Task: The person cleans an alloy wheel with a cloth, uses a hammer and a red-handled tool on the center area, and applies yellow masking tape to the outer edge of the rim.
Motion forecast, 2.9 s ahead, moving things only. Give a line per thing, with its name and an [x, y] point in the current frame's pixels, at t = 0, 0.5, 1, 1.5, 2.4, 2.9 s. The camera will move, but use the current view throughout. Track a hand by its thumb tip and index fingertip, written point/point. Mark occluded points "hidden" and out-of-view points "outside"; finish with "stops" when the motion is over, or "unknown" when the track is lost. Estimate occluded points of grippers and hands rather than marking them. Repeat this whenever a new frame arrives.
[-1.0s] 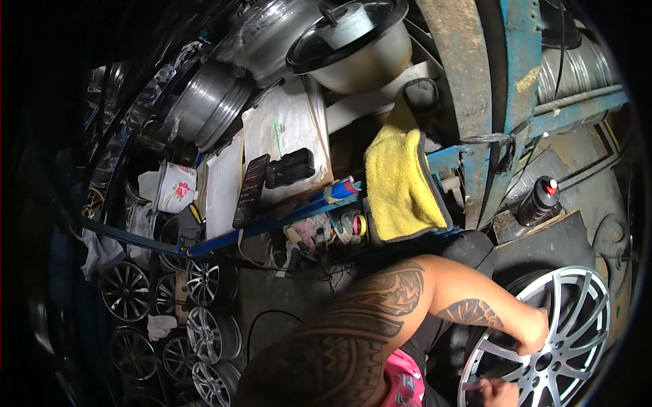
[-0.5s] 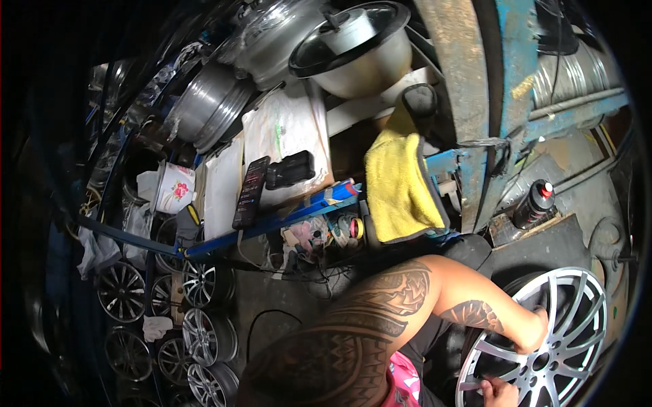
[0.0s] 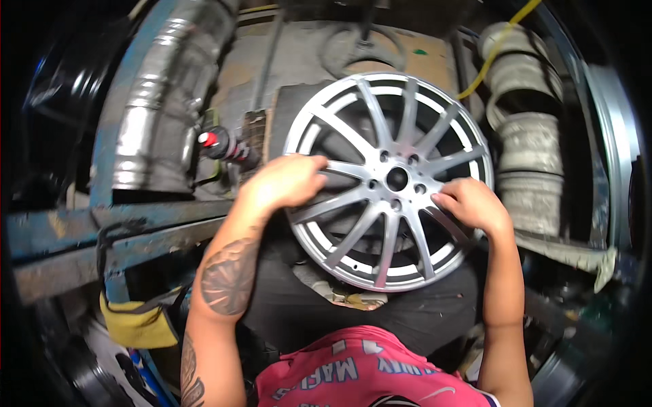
left hand: [322, 181]/[322, 168] [290, 130]/[300, 126] [284, 140]/[297, 131] [279, 165]/[281, 144] [275, 146]/[279, 140] [277, 146]/[280, 141]
right hand: [439, 200]/[446, 200] [443, 200]/[444, 196] [444, 198]/[446, 192] [444, 195]/[446, 190] [444, 185]/[451, 188] [445, 185]/[451, 186]

